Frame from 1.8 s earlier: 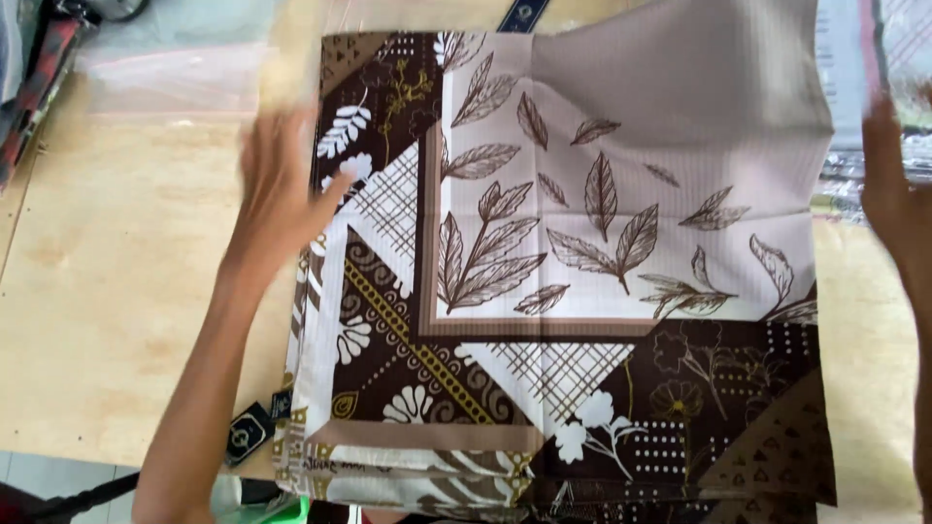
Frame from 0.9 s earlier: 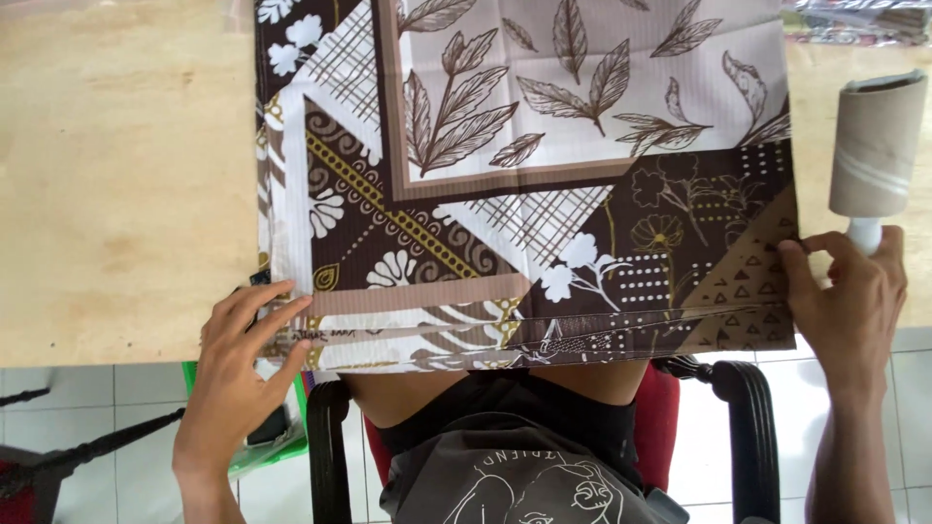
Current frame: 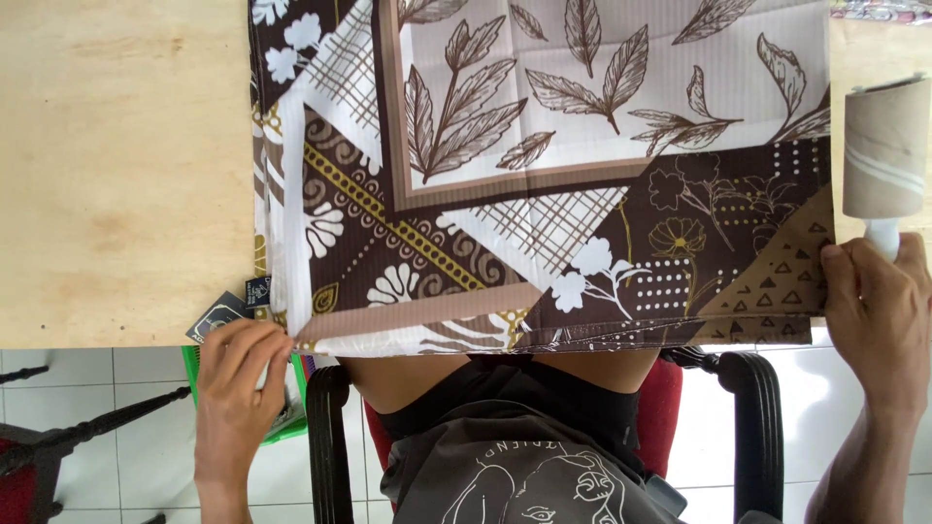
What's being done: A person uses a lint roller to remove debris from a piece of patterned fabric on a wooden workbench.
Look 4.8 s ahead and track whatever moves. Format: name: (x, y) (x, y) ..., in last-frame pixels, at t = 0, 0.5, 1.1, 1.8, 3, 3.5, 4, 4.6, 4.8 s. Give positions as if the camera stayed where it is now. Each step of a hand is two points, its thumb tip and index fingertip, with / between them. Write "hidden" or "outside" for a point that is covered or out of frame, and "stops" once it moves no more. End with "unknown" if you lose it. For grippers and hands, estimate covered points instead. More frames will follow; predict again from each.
lint roller with white handle: (884, 164) (884, 164) (884, 164) (884, 164) hidden hidden hidden (730, 217) (835, 200)
left hand: (289, 345)/(287, 337) (282, 344)/(285, 337) (294, 330)/(282, 318) outside outside outside outside (407, 350)/(417, 259) (333, 338)/(344, 290)
right hand: (837, 251)/(848, 284) (815, 260)/(821, 264) (805, 279)/(822, 281) (802, 286)/(817, 295) unknown

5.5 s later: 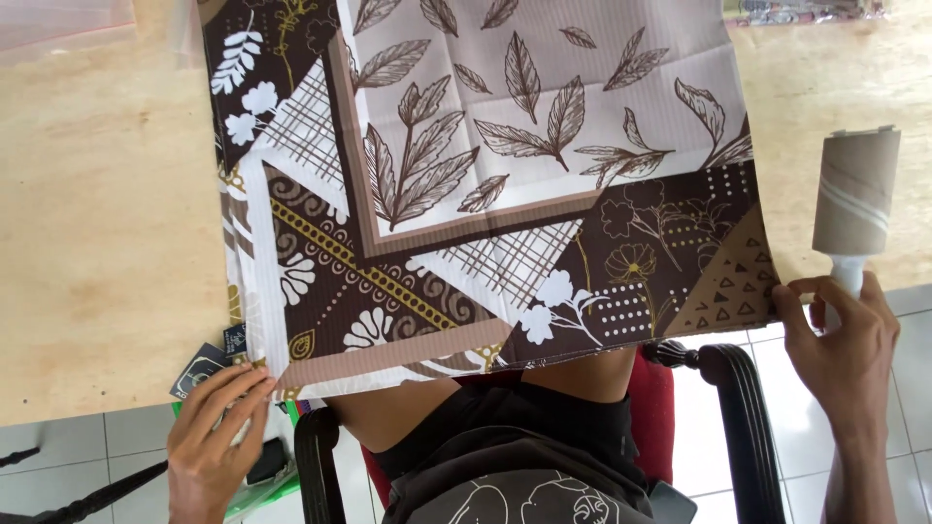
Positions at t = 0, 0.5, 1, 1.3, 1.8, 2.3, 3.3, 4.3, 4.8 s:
brown leaf-patterned fabric: (484, 160) (471, 142) stops
lint roller with white handle: (855, 207) (628, 203) (726, 119) (567, 147) (683, 147) (745, 199) (735, 288) (706, 288) (659, 285)
left hand: (267, 393)/(272, 380) (439, 233)/(422, 150) (457, 201)/(437, 95) (459, 202)/(435, 92) (460, 211)/(439, 92) (466, 224)/(454, 100) (486, 309)/(500, 174) stops
right hand: (781, 294)/(793, 292) (634, 304)/(619, 271) (705, 188)/(691, 181) (575, 219)/(559, 222) (657, 215)/(639, 219) (720, 271)/(706, 266) (718, 359)/(703, 338) (712, 364)/(687, 347) (653, 370)/(641, 346)

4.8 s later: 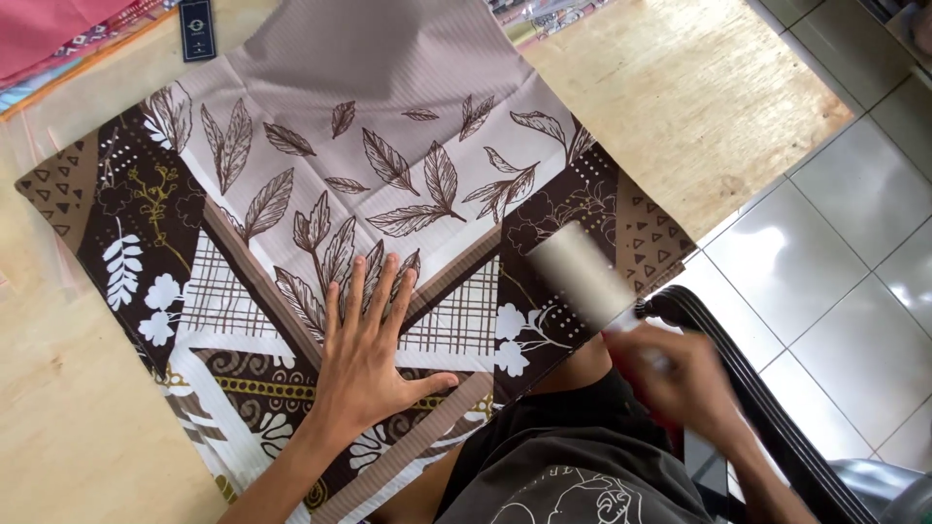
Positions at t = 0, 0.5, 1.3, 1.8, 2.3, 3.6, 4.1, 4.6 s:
lint roller with white handle: (588, 284) (470, 309) (403, 237) (269, 341) (262, 353) (324, 507) outside (317, 519)
left hand: (460, 384)/(410, 268) (459, 384)/(378, 262) (293, 271)/(278, 224) (206, 264)/(194, 236) (196, 254)/(195, 230) (191, 252)/(189, 224) stops
right hand: (622, 354)/(602, 339) (519, 367)/(499, 361) (475, 294)/(462, 264) (324, 333)/(307, 312) (324, 338)/(297, 329) (378, 473)/(353, 473) (363, 487)/(341, 467) (363, 489)/(347, 467)

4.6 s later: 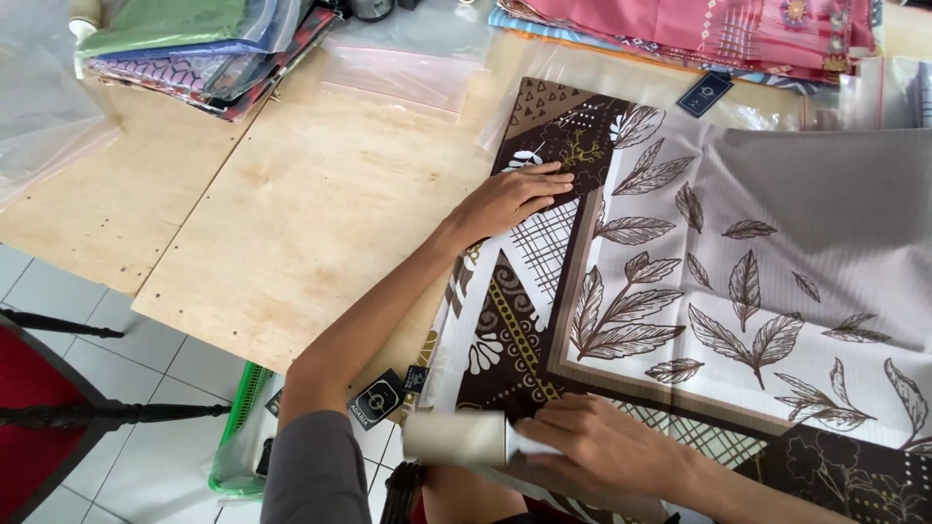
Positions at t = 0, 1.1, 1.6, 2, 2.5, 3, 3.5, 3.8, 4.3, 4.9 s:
lint roller with white handle: (466, 440) (476, 448) (480, 463) (525, 349) (567, 323) (551, 404) (537, 433) (542, 431) (543, 431) (526, 490)
left hand: (553, 200)/(574, 185) (552, 199)/(572, 186) (554, 202)/(572, 186) (555, 202)/(573, 187) (590, 251)/(607, 217) (588, 271)/(610, 233) stops
right hand: (517, 465)/(515, 435) (523, 478)/(525, 459) (532, 483)/(520, 451) (577, 390)/(568, 365) (624, 372)/(620, 340) (618, 429)/(608, 412) (608, 473)/(604, 452) (583, 486)/(591, 458) (609, 483)/(597, 447) (595, 523)/(574, 483)

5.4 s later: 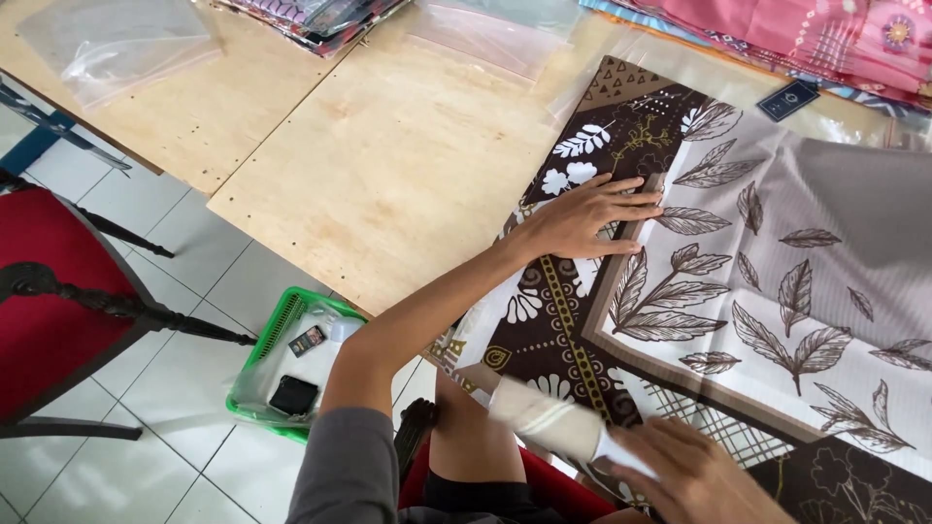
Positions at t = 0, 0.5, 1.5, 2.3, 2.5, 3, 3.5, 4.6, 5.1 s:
lint roller with white handle: (555, 424) (548, 432) (578, 404) (595, 394) (586, 420) (592, 427) (586, 475) (603, 467) (608, 456)
left hand: (641, 253)/(665, 211) (643, 252)/(666, 209) (642, 250)/(665, 209) (646, 252)/(668, 213) (648, 250)/(669, 212) (648, 251)/(671, 211) (683, 253)/(707, 207) stops
right hand: (610, 477)/(607, 437) (611, 478)/(594, 454) (650, 447)/(646, 439) (645, 458)/(645, 419) (655, 468)/(623, 456) (666, 471)/(658, 439) (657, 519)/(644, 467) (673, 519)/(657, 479) (662, 501)/(667, 472)

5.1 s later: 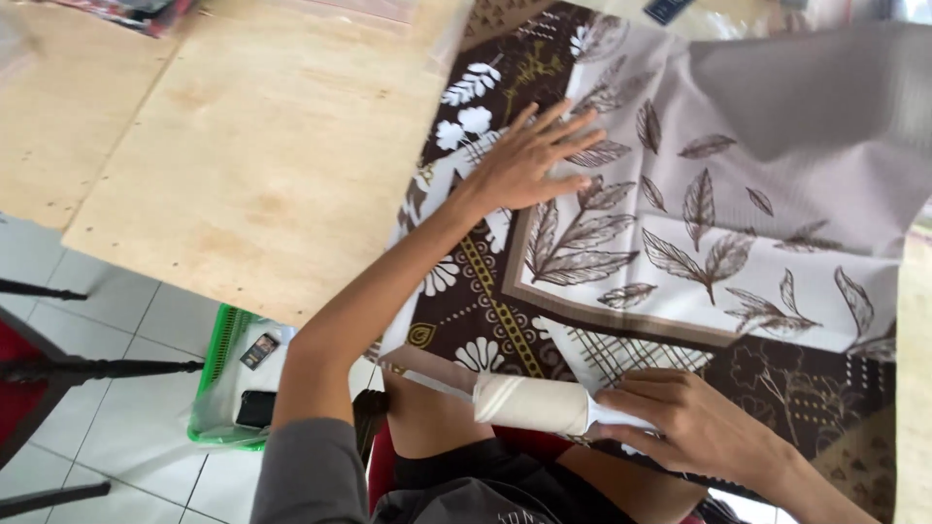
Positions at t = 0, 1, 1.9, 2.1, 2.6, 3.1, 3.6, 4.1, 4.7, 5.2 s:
lint roller with white handle: (542, 406) (546, 376) (585, 294) (552, 386) (668, 220) (760, 301) (652, 275) (777, 279) (640, 328) (573, 376)
left hand: (592, 185)/(606, 132) (592, 184)/(607, 132) (591, 186)/(607, 130) (591, 185)/(605, 130) (591, 177)/(598, 131) (572, 321)/(580, 243) (614, 280)/(633, 204) (629, 253)/(645, 194) (617, 249)/(647, 190) (617, 245)/(646, 189)
right hand: (597, 437)/(598, 408) (602, 407)/(591, 379) (632, 344)/(632, 318) (612, 412)/(596, 387) (693, 299)/(719, 284) (763, 379)/(729, 367) (664, 353)/(646, 337) (803, 347)/(799, 329) (679, 380)/(701, 351) (629, 405)/(629, 380)

